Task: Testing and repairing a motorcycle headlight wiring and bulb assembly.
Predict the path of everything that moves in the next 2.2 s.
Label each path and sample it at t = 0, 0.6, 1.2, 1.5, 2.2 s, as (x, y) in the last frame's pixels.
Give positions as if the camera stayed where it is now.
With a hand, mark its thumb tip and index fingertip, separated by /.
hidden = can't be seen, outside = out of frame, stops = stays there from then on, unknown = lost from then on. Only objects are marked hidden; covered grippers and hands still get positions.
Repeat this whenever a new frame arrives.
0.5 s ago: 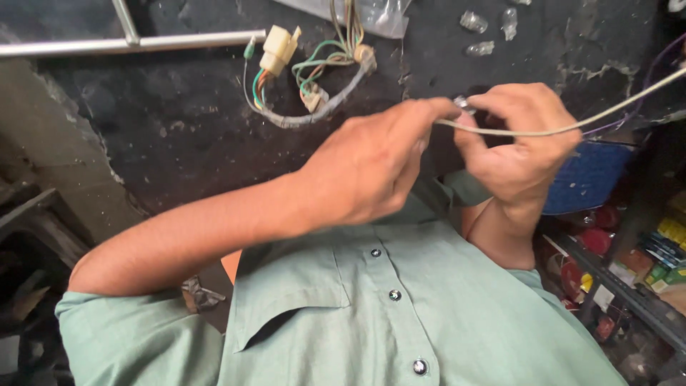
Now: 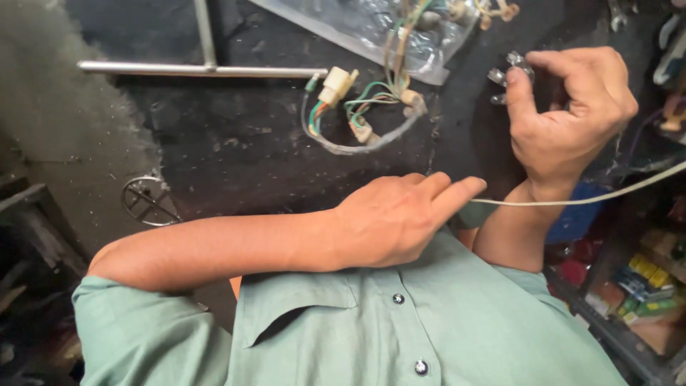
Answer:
small clear glass bulb: (516, 60) (527, 77) stops
long off-white test wire: (584, 200) (612, 184) (600, 181) (600, 181) (617, 96)
left hand: (430, 225)/(475, 176) (447, 235)/(513, 221) (336, 121)/(349, 47) (346, 103)/(347, 41) (324, 72)/(296, 30)
right hand: (514, 72)/(532, 62) (488, 110)/(504, 97) (459, 128)/(451, 125) (451, 132)/(449, 129) (634, 140)/(640, 105)

